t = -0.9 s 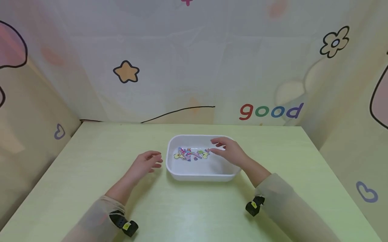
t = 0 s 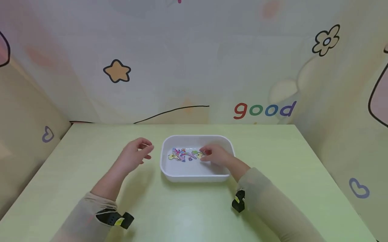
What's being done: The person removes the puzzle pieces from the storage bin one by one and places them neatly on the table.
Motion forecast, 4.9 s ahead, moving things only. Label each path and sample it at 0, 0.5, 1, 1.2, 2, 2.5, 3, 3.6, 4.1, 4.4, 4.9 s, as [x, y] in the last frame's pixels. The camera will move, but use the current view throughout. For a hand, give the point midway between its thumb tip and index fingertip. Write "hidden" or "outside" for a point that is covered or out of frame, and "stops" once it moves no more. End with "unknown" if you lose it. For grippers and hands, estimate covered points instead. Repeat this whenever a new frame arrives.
pale yellow animal puzzle piece: [199, 156] [200, 156] [200, 157] [200, 157] [204, 150] [216, 146] [227, 148] [233, 149] [240, 149] [243, 149] [247, 150]
left hand: [159, 148] [166, 157] stops
right hand: [202, 154] [201, 154] [202, 155] [203, 156] [207, 147] [218, 142] [229, 143] [235, 145] [242, 145] [245, 145] [249, 145]

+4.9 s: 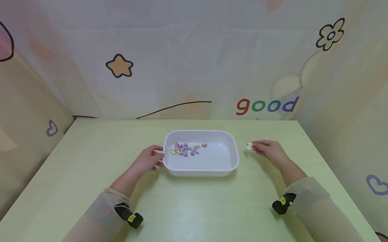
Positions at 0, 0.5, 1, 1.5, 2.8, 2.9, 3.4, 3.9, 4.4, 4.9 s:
left hand: [169, 150] [176, 148] [178, 150] stops
right hand: [251, 141] [252, 142] [253, 143] [254, 145] [230, 132] [225, 133] [208, 138] [206, 147] [206, 150] [208, 141]

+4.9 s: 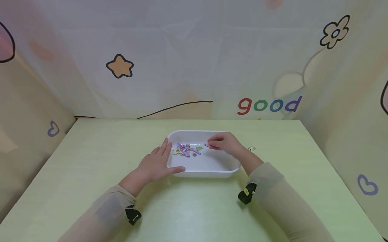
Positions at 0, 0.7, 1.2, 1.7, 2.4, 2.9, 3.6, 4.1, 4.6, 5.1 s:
small pink and blue puzzle piece: [207, 145] [229, 143] [241, 145] [253, 146] [262, 150] stops
right hand: [210, 142] [230, 140] [241, 142] [253, 142] [262, 146] [263, 147] [244, 134] [218, 133] [206, 137] [203, 145]

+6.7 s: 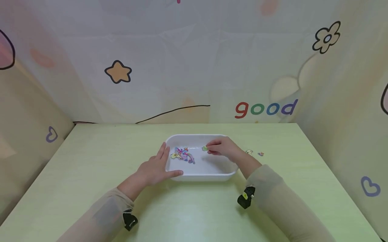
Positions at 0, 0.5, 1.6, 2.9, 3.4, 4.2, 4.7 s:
green puzzle piece: [205, 149] [219, 147] [248, 148] [272, 154] stops
right hand: [208, 146] [222, 145] [249, 145] [272, 149] [257, 139] [209, 140] [196, 154]

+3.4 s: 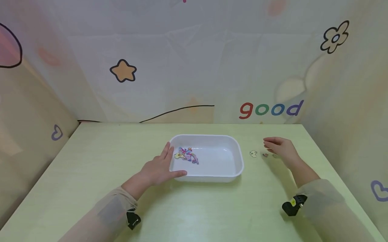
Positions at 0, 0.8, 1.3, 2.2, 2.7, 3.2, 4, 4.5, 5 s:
long curved rainbow puzzle piece: [195, 157] [195, 157] [195, 157] [198, 161] [199, 160] [202, 152] [219, 146] [238, 146] [255, 145]
right hand: [260, 140] [212, 140] [199, 154] [201, 158] [203, 158] [206, 151] [224, 144] [241, 144] [257, 145]

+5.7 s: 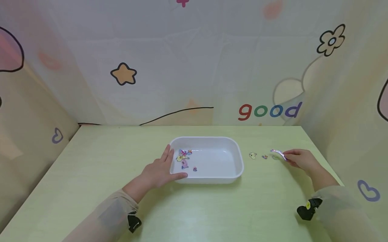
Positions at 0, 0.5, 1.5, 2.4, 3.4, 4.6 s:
small round purple puzzle piece: [195, 169] [195, 169] [195, 169] [195, 169] [196, 169] [223, 149]
right hand: [278, 152] [282, 154] [265, 142] [203, 147] [197, 166] [225, 146]

